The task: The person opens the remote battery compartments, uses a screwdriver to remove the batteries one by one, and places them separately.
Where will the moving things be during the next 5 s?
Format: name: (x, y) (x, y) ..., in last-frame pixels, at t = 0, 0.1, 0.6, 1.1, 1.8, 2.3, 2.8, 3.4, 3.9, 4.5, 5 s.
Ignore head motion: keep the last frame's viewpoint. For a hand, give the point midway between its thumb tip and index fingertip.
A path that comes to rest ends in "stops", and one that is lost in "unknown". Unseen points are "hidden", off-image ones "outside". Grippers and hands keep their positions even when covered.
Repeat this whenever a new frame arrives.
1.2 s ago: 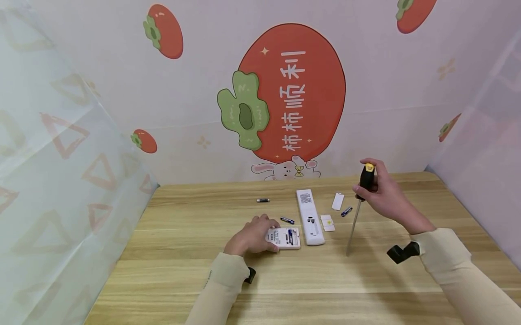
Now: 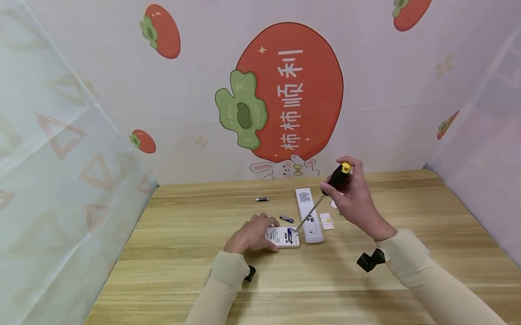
black and yellow screwdriver: (323, 196) (321, 197) (315, 199) (311, 200) (302, 209) (298, 211) (298, 200) (302, 195) (300, 206) (298, 212) (297, 205)
right hand: (327, 173) (324, 175) (314, 181) (310, 184) (295, 202) (289, 207) (290, 188) (295, 178) (293, 197) (290, 207) (289, 195)

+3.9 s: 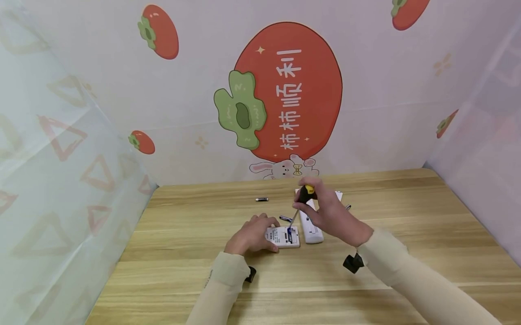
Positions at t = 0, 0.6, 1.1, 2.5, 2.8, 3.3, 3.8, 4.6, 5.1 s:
black and yellow screwdriver: (300, 206) (298, 212) (296, 205) (300, 201) (299, 209) (299, 216) (298, 212) (297, 206) (298, 197)
right hand: (292, 197) (289, 208) (289, 195) (292, 189) (292, 202) (290, 215) (290, 209) (287, 196) (290, 182)

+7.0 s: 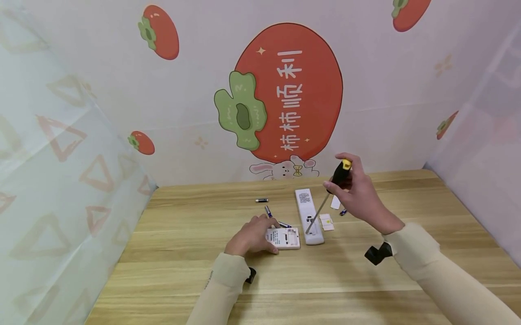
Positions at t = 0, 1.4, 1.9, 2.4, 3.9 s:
black and yellow screwdriver: (329, 193) (369, 196) (377, 198) (380, 199) (373, 206)
right hand: (328, 171) (370, 166) (380, 167) (383, 169) (377, 182)

